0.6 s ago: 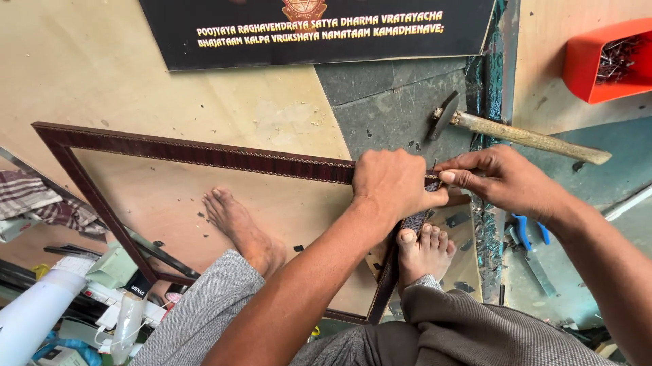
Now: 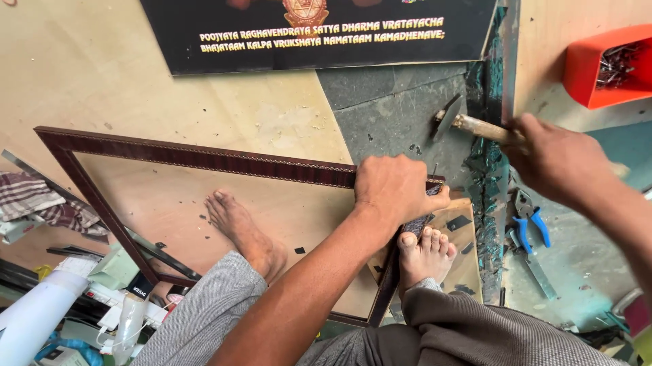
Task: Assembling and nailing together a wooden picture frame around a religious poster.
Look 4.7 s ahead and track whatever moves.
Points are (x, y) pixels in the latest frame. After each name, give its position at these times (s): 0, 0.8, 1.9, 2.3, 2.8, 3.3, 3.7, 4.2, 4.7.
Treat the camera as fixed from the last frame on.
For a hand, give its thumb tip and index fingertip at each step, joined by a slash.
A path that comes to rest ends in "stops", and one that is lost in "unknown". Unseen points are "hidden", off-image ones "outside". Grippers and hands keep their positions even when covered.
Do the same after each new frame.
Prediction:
wooden-handled hammer: (512, 138) hidden (590, 83) (525, 152) (523, 147) (530, 142) (512, 167) (511, 174) (524, 145)
dark wooden picture frame: (247, 222) (242, 232) (238, 211) (245, 228) (244, 229) (241, 223) (242, 222) (239, 227) (242, 230)

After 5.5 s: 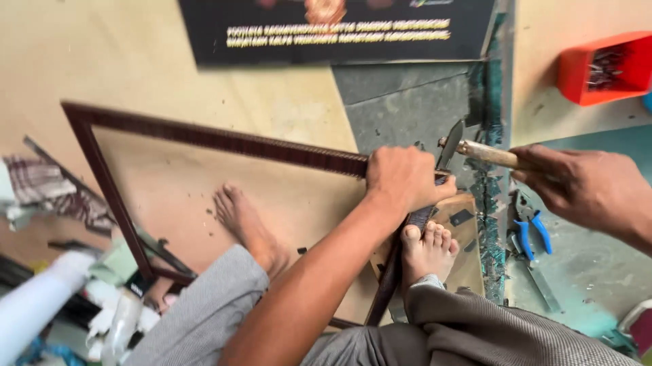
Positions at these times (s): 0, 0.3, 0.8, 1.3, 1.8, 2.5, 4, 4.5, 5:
wooden-handled hammer: (514, 161) (542, 151) (535, 163) stops
left hand: (451, 178)/(417, 175) (432, 175)/(408, 168) (420, 183)/(419, 164) (415, 173)/(421, 165) (404, 176)/(418, 165) (423, 182)/(421, 169) (424, 182)/(411, 168) (419, 185)/(405, 170) (418, 205)/(403, 176)
right hand: (521, 177)/(516, 155) (537, 172)/(541, 157) outside (473, 178)/(475, 160) (413, 215)/(422, 198) (413, 219)/(419, 206) (457, 137)/(451, 141) (442, 151)/(442, 145) (444, 151)/(442, 144)

